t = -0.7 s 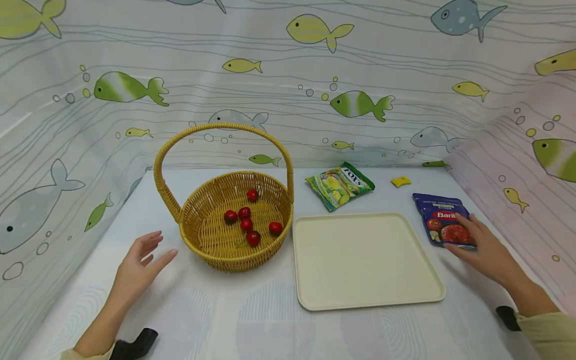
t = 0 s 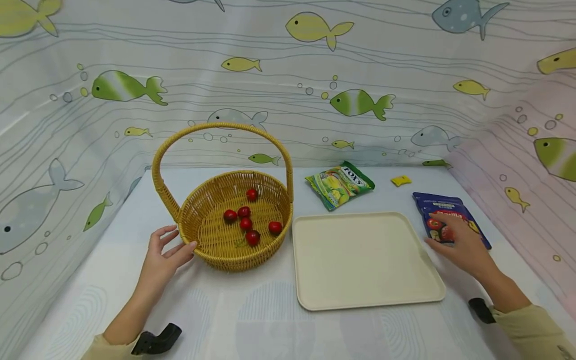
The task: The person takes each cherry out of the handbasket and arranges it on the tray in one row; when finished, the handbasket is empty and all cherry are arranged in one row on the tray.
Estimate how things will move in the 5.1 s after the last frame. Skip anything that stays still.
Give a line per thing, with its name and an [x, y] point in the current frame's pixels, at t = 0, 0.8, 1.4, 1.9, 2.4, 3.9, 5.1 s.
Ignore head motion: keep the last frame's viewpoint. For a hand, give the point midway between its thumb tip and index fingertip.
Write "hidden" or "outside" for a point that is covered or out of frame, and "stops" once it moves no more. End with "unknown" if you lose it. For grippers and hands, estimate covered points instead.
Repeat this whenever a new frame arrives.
right hand: [426, 229] [397, 225] [372, 220] [351, 217] [327, 218] [272, 214] [228, 199]

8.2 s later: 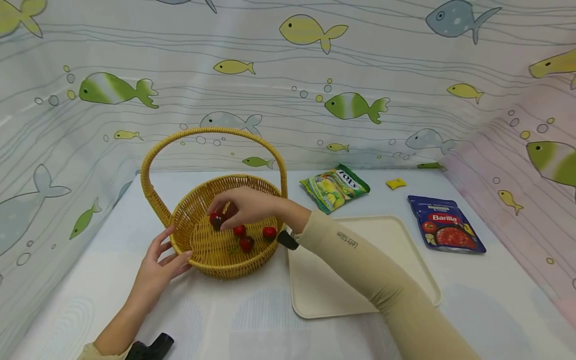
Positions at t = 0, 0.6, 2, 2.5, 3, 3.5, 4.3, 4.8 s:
red cherry: [215, 218] [236, 223] [304, 243] [316, 246] [313, 251] [309, 255] stops
right hand: [210, 223] [228, 228] [296, 249] [308, 252] [307, 256] [302, 261] [305, 254] [296, 240]

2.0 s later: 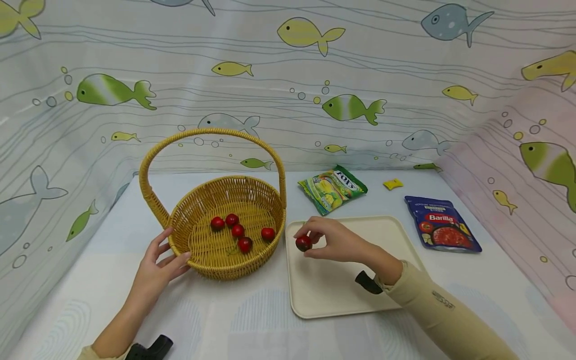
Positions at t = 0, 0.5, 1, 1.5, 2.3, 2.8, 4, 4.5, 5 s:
red cherry: [303, 243] [314, 246] [311, 251] [308, 255] stops
right hand: [295, 249] [306, 252] [305, 257] [301, 261] [304, 254] [295, 241] [244, 224] [226, 219] [211, 215]

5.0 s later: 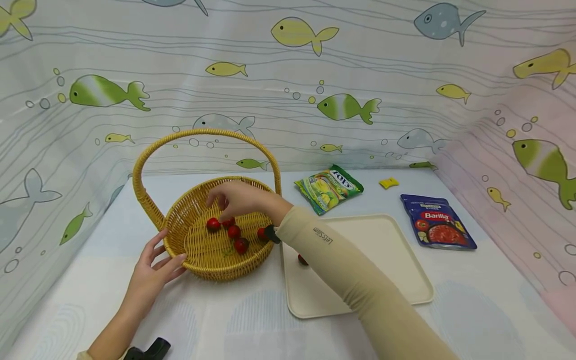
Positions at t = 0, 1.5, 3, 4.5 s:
red cherry: [213, 225] [210, 227] [240, 239] [324, 250]
right hand: [206, 216] [204, 231] [235, 245] [318, 257]

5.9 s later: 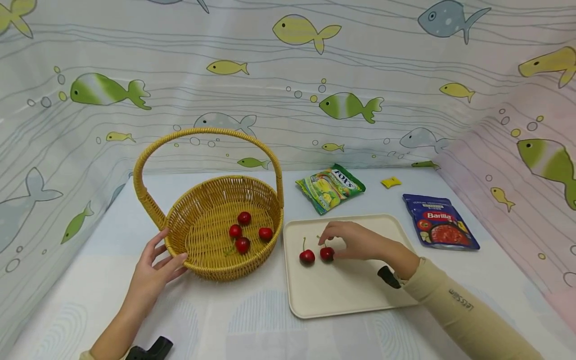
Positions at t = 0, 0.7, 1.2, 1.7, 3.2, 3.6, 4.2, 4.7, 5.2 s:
red cherry: [244, 218] [244, 218] [244, 218] [244, 218] [244, 218] [244, 218] [241, 217] [229, 213] [227, 213]
right hand: [322, 253] [303, 233] [279, 226] [261, 225] [222, 205] [219, 207] [235, 220] [221, 216] [219, 218]

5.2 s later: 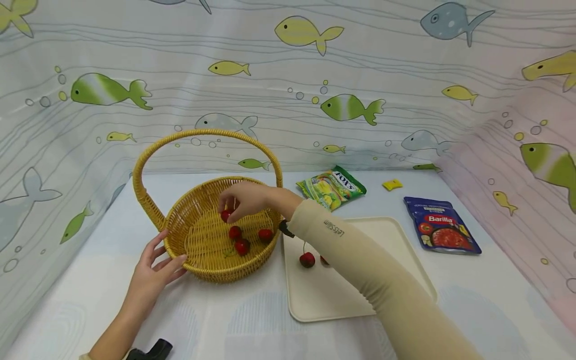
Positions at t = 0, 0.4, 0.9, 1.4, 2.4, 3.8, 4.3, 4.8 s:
red cherry: [227, 215] [248, 217] [273, 226] [304, 237] [344, 251] stops
right hand: [219, 219] [238, 222] [265, 231] [296, 243] [335, 256] [337, 243] [322, 229] [296, 223]

